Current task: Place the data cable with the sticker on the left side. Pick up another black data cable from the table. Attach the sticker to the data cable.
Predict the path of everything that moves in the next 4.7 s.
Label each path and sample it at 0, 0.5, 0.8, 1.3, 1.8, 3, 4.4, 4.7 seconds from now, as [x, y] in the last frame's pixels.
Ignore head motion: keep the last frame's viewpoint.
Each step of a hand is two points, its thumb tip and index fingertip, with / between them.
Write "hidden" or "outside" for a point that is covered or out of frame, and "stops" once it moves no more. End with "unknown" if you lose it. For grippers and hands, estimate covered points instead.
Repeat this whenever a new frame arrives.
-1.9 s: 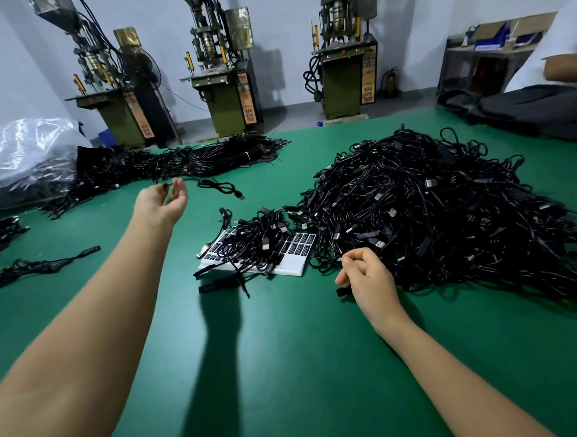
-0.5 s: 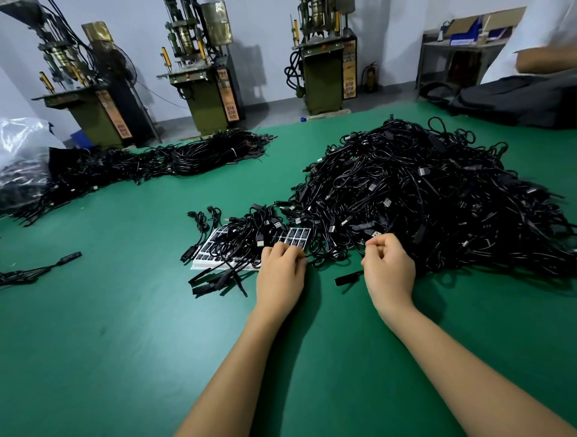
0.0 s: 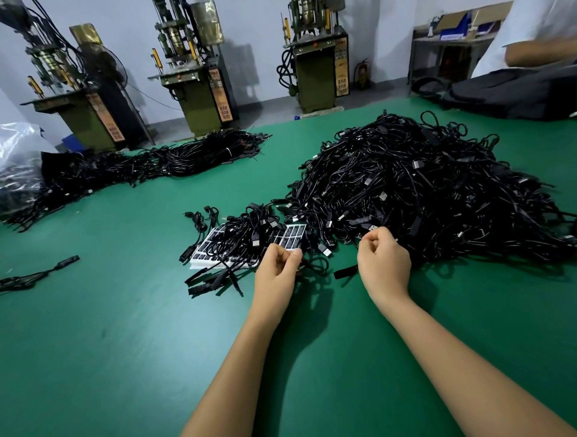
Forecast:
coiled black data cable: [308, 263] [310, 273] [321, 275] [318, 277] [317, 286] [295, 286] [301, 287] [302, 287]
left hand: [297, 253]/[291, 269] [307, 264]/[301, 256] [320, 268]/[324, 256] [312, 247]/[319, 245] [315, 252]/[317, 249] [257, 255]/[264, 261] [271, 257]/[275, 256] [271, 257]/[275, 259]
right hand: [370, 242]/[362, 245] [324, 245]/[323, 247] [320, 244]/[319, 259] [320, 252]/[321, 263] [315, 258]/[314, 263] [298, 236]/[293, 235] [300, 239]/[304, 244] [300, 239]/[302, 240]

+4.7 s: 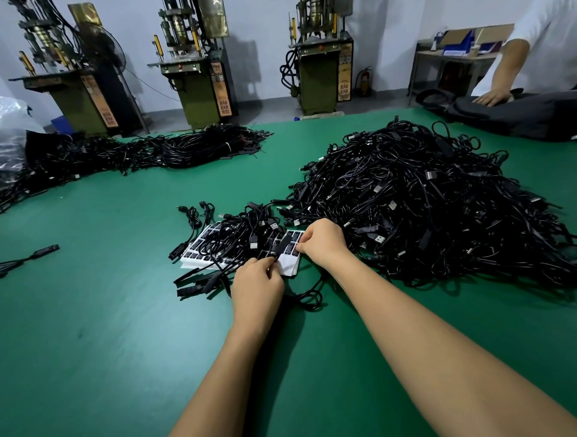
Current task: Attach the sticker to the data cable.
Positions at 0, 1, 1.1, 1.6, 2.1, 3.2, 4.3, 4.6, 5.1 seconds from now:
coiled black data cable: [303, 296] [302, 298] [302, 298] [294, 295] [283, 283] [278, 286] [274, 288] [275, 292] [311, 297]
left hand: [270, 261]/[274, 264] [271, 262]/[276, 259] [272, 262]/[276, 260] [252, 256]/[258, 267] [251, 259]/[252, 265] [260, 258]/[254, 263] [259, 260]/[253, 266] [256, 247]/[253, 270] [298, 254]/[310, 260]
right hand: [301, 243]/[302, 245] [301, 243]/[303, 243] [301, 244]/[302, 244] [271, 268]/[281, 253] [286, 255]/[289, 256] [282, 254]/[278, 256] [277, 256]/[276, 248] [276, 243]/[272, 239] [362, 241]/[367, 237]

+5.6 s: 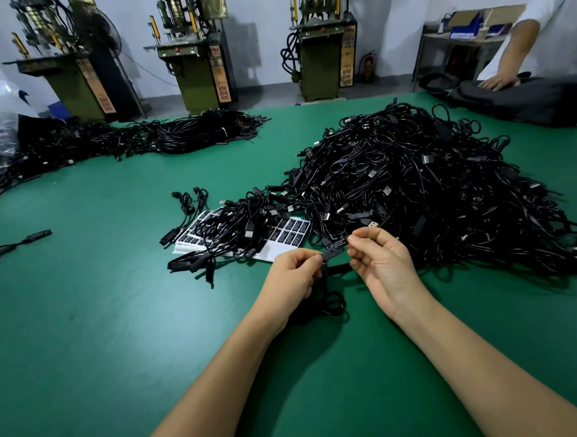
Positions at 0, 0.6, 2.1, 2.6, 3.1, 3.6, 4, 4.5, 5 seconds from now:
small black printed sticker: [337, 244] [329, 251] [330, 252] [330, 252] [329, 252] [328, 252] [328, 252] [331, 255] [331, 255]
right hand: [345, 239]/[353, 234] [338, 245]/[347, 242] [339, 246]/[345, 243] [339, 245]/[345, 243] [338, 246]/[345, 245] [336, 254]/[342, 248] [335, 251]/[343, 246] [337, 253]/[342, 249] [325, 250]/[332, 251]

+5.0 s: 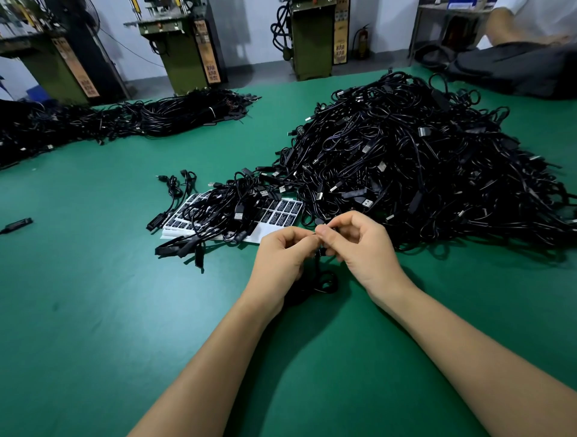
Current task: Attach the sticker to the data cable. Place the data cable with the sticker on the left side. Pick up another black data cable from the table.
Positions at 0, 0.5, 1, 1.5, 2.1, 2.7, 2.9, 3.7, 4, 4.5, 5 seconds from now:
coiled black data cable: [316, 278] [316, 276] [317, 277] [289, 271] [165, 166] [169, 184] stops
coiled black data cable: hidden hidden hidden [330, 250] [330, 250] [342, 244] [347, 247] [300, 225] [301, 223] [294, 224] [294, 224]
small black printed sticker: [324, 234] [325, 234] [323, 234] [281, 198] [131, 87] hidden hidden hidden hidden hidden hidden
left hand: [319, 237]/[321, 245] [314, 235]/[316, 243] [317, 236]/[321, 244] [264, 209]/[273, 203] [135, 114]/[124, 110] [339, 243]/[323, 237] [337, 244]/[329, 242] [277, 213]/[283, 225] [275, 210]/[283, 222] [260, 210]/[267, 226] [263, 214]/[273, 228]
right hand: [317, 229]/[324, 231] [335, 224]/[323, 225] [327, 230]/[322, 230] [345, 220]/[335, 217] [351, 223]/[342, 220] [398, 224]/[387, 210] [397, 221]/[391, 207] [350, 225]/[352, 205] [378, 205]/[379, 197] [339, 227]/[351, 207] [351, 221]/[362, 212]

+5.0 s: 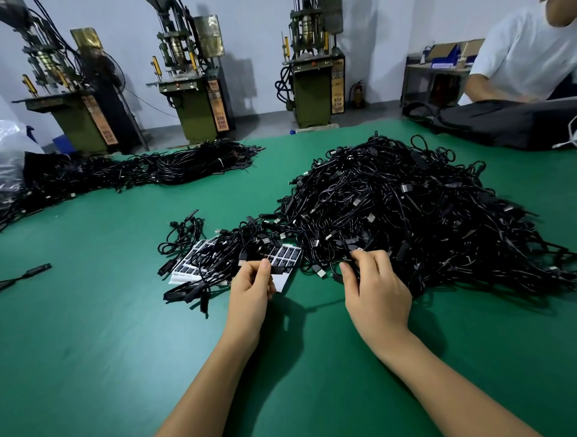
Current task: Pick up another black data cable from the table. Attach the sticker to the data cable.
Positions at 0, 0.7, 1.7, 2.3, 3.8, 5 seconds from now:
coiled black data cable: [293, 270] [292, 266] [253, 326] [254, 311] [294, 306] [266, 318]
coiled black data cable: hidden hidden [303, 312] [300, 293] [331, 286] [349, 286]
left hand: [265, 261]/[274, 275] [279, 266]/[281, 265] [232, 254]/[231, 257] [214, 256]/[219, 258] [300, 278]/[298, 269] [260, 265]/[266, 266]
right hand: [345, 268]/[354, 259] [344, 266]/[351, 260] [310, 290]/[315, 275] [314, 286]/[309, 294] [317, 285]/[315, 285] [307, 257]/[304, 259]

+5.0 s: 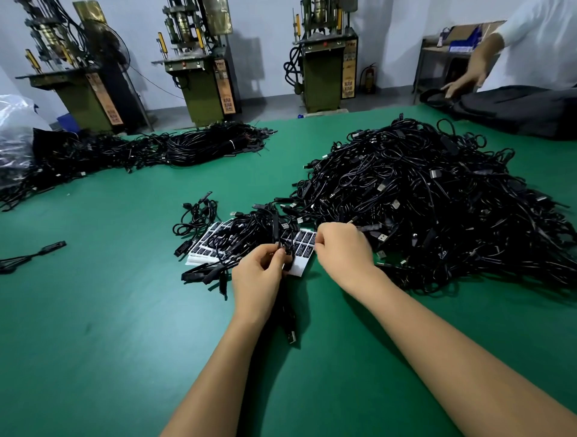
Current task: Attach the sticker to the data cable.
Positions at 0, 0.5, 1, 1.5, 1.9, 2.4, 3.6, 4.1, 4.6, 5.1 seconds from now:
coiled black data cable: [285, 302] [286, 308] [288, 313] [289, 312] [289, 313] [288, 313] [302, 318] [298, 328] stops
small black printed sticker: hidden hidden hidden hidden hidden hidden [347, 254] [342, 256] [337, 259] [334, 261]
left hand: [280, 250]/[285, 250] [277, 249]/[279, 249] [283, 251]/[281, 255] [281, 254]/[282, 253] [281, 254]/[282, 253] [280, 254]/[282, 252] [314, 255]/[321, 256] [322, 264]/[329, 265] [323, 268]/[329, 265] [326, 271]/[328, 266]
right hand: [328, 243]/[324, 245] [311, 245]/[312, 249] [311, 242]/[307, 238] [298, 243]/[300, 245] [304, 243]/[302, 246] [300, 240]/[301, 241] [355, 244]/[364, 241] [349, 249]/[360, 247] [346, 252]/[356, 251] [346, 252]/[353, 252]

